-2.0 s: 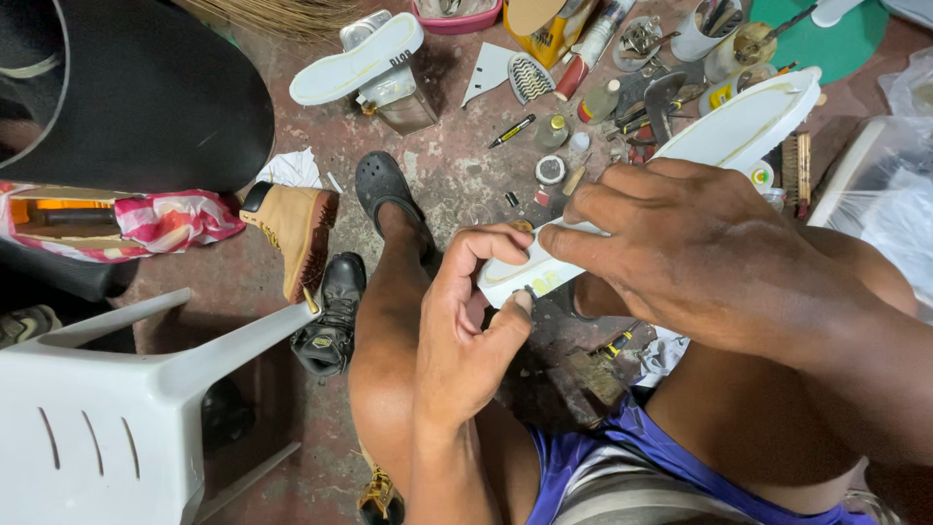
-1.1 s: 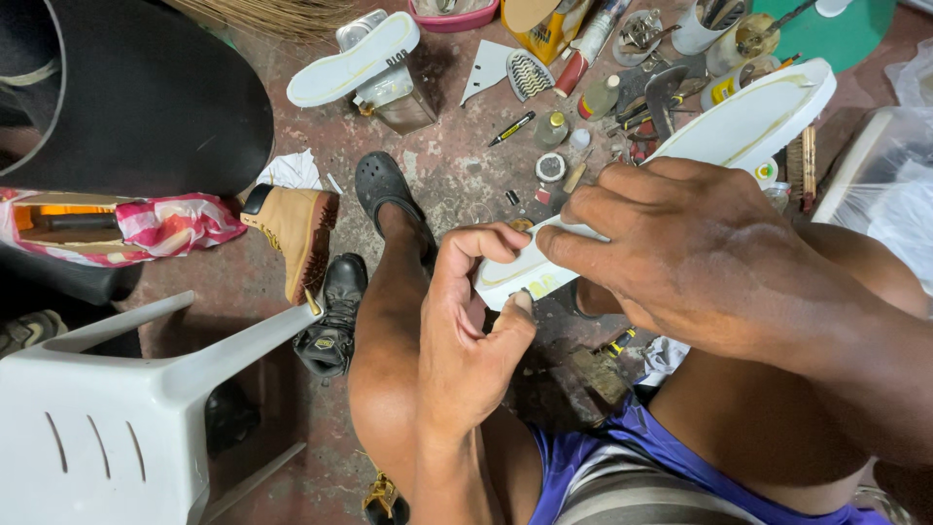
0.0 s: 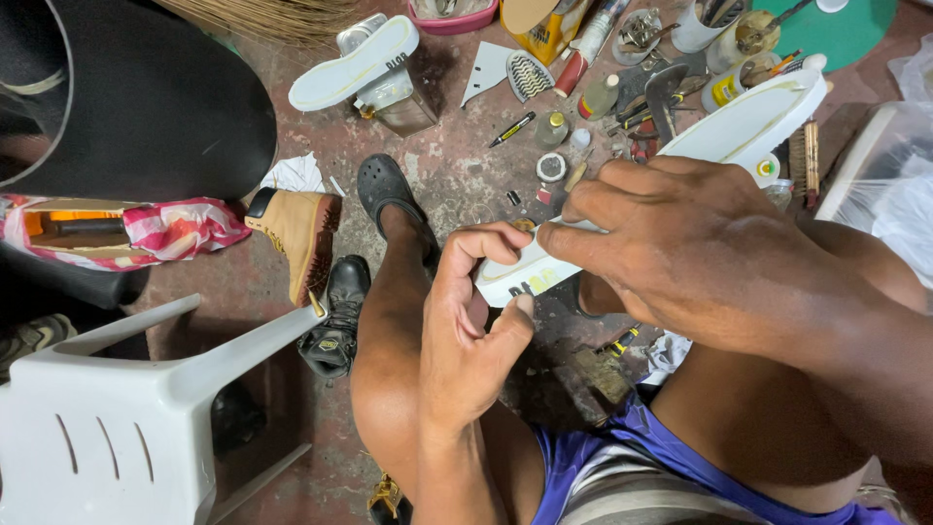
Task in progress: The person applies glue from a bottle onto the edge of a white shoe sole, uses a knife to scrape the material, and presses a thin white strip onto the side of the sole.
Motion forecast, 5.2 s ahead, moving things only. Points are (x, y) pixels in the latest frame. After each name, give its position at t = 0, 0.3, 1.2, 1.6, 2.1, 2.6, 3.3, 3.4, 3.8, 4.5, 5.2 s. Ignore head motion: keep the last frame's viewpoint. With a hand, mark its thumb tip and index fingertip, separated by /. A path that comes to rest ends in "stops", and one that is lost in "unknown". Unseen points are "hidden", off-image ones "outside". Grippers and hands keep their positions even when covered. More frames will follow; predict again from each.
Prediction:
white shoe sole: (668, 165) (668, 163) (684, 161) (687, 162) (685, 158) (686, 155) (639, 153) (634, 160) (561, 179) (413, 162) (440, 105)
left hand: (530, 306)/(512, 263) (531, 303)/(511, 259) (536, 307)/(520, 253) (541, 292)/(520, 266) (541, 291)/(520, 267) (544, 296)/(513, 261) (525, 305)/(509, 236) (520, 298)/(519, 240) (422, 266)/(471, 240) (319, 317)/(373, 231) (436, 247)/(441, 194)
right hand: (626, 288)/(550, 232) (628, 286)/(558, 234) (596, 301)/(576, 238) (595, 272)/(577, 238) (599, 270)/(581, 236) (591, 266)/(561, 233) (593, 284)/(539, 229) (589, 258)/(535, 233) (572, 279)/(510, 205) (640, 236)/(636, 224) (579, 181)/(583, 159)

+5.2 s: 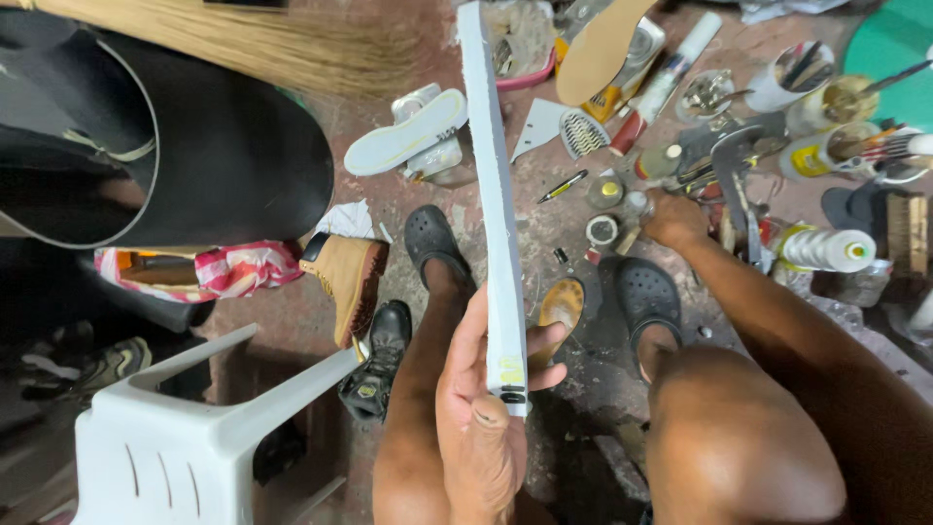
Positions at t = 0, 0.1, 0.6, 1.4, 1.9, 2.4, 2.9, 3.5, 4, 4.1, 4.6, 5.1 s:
white shoe sole: (496, 211) (486, 216) (508, 231) (426, 285) (295, 322) (239, 374) (326, 329) (461, 257) (546, 268) (548, 274) (571, 310) (659, 327)
small white glue bottle: (636, 206) (636, 206) (652, 202) (826, 342) (702, 265) (631, 202) (611, 214) stops
curved dark steel knife: (735, 197) (735, 197) (735, 197) (735, 197) (735, 197) (735, 197) (735, 197) (735, 197) (692, 195) (695, 197) (685, 312) outside
left hand: (484, 405)/(491, 288) (481, 404)/(490, 290) (495, 469)/(502, 299) (473, 503)/(490, 328) (354, 517)/(368, 373) (489, 244)/(438, 214) (486, 261)/(440, 232) (486, 439)/(472, 338) (416, 456)/(494, 344) (415, 458)/(498, 346) (432, 505)/(520, 344) (496, 398)/(578, 353)
right hand: (640, 220)/(646, 196) (636, 220)/(645, 196) (648, 203)/(664, 184) (809, 308)/(817, 269) (687, 268)/(694, 244) (631, 207)/(637, 195) (641, 224)/(649, 201) (708, 211)/(746, 173) (695, 189)/(720, 187) (703, 176)/(728, 175) (736, 270)/(739, 244) outside

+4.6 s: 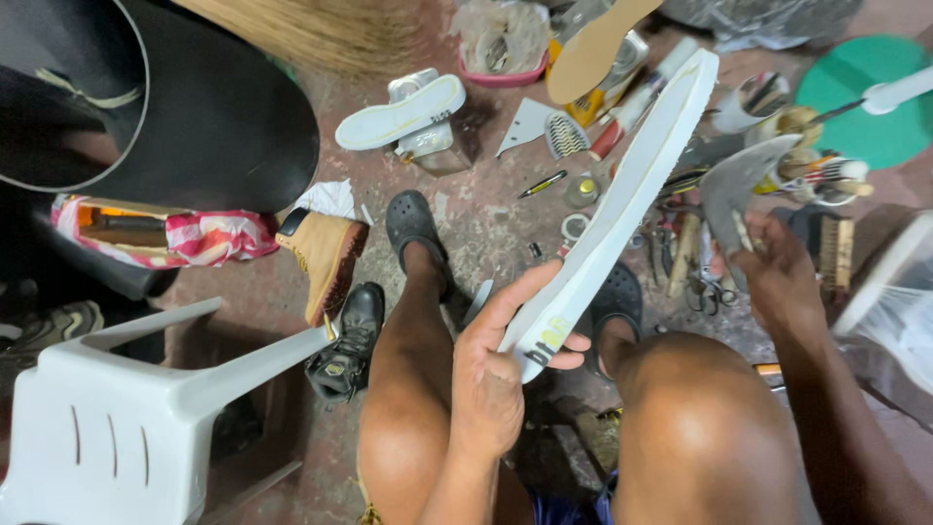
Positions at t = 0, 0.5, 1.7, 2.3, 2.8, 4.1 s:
white shoe sole: (620, 216) (688, 249) (691, 369) (702, 364) (700, 359) (707, 357)
curved dark steel knife: (729, 211) outside outside outside outside outside
left hand: (489, 372)/(552, 269) (531, 312)/(602, 285) (620, 457)/(605, 398) (608, 451)/(605, 387) (603, 452)/(606, 388) (611, 449)/(611, 390)
right hand: (728, 249)/(732, 225) outside outside outside outside outside

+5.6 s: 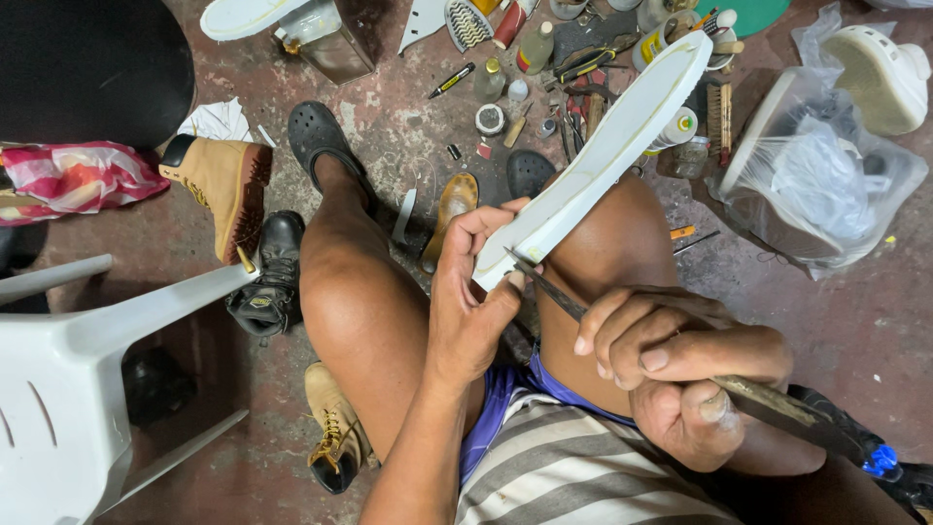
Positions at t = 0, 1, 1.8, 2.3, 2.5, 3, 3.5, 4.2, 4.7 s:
curved dark steel knife: (663, 362) (658, 384) (638, 391) (656, 384) (657, 378) (660, 395) (714, 298) (709, 275) (714, 281)
right hand: (716, 403)/(681, 357) (727, 452)/(674, 397) (655, 458)/(611, 409) (700, 454)/(644, 395) (713, 435)/(660, 384) (648, 469)/(616, 405) (797, 276)/(721, 263) (792, 244)/(723, 235) (799, 254)/(725, 252)

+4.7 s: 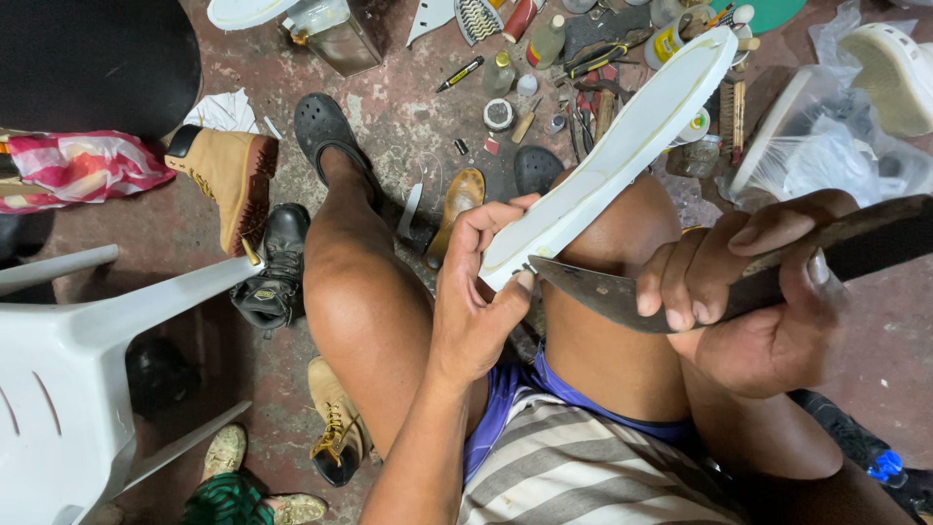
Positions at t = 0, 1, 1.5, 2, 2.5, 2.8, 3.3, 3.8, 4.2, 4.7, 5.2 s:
white shoe sole: (614, 157) (616, 156) (616, 156) (617, 157) (617, 156) (611, 160) (610, 155) (609, 155) (612, 155) (599, 156) (594, 174)
curved dark steel knife: (729, 284) (725, 278) (732, 297) (741, 314) (717, 315) (725, 338) (716, 347) (716, 351) (700, 354) (634, 322) (588, 300)
right hand: (821, 258)/(742, 254) (811, 251)/(732, 245) (816, 278)/(735, 264) (849, 310)/(750, 291) (798, 326)/(714, 292) (825, 369)/(720, 315) (795, 373)/(715, 326) (789, 389)/(723, 337) (760, 402)/(691, 344) (637, 397)/(628, 333) (585, 301)/(571, 259)

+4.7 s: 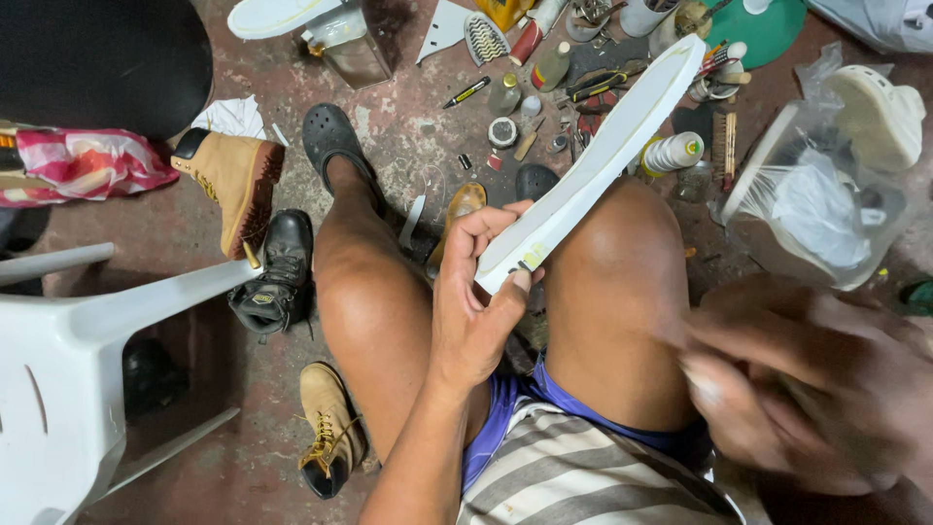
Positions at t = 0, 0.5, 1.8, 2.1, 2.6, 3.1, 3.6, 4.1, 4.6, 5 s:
white shoe sole: (598, 165) (593, 180) (608, 183) (597, 192) (600, 184) (584, 155) (458, 101) (373, 107) (414, 108) (472, 73)
curved dark steel knife: (630, 318) (586, 302) (632, 302) (577, 301) (546, 295) (635, 248) (840, 144) (674, 117) (635, 99) (622, 109)
left hand: (527, 276)/(512, 221) (548, 287)/(515, 218) (540, 287)/(523, 229) (561, 289)/(520, 224) (567, 299)/(522, 218) (514, 272)/(499, 218) (360, 295)/(392, 222) (300, 281)/(330, 198) (360, 247)/(359, 201) (413, 216)/(402, 175)
right hand: (638, 382)/(628, 322) (584, 302)/(572, 260) (632, 286)/(614, 256) (616, 311)/(568, 253) (581, 308)/(587, 268) (617, 255)/(636, 214) outside/(887, 149) (717, 101)/(695, 98) (669, 115)/(650, 107) (657, 144)/(640, 150)

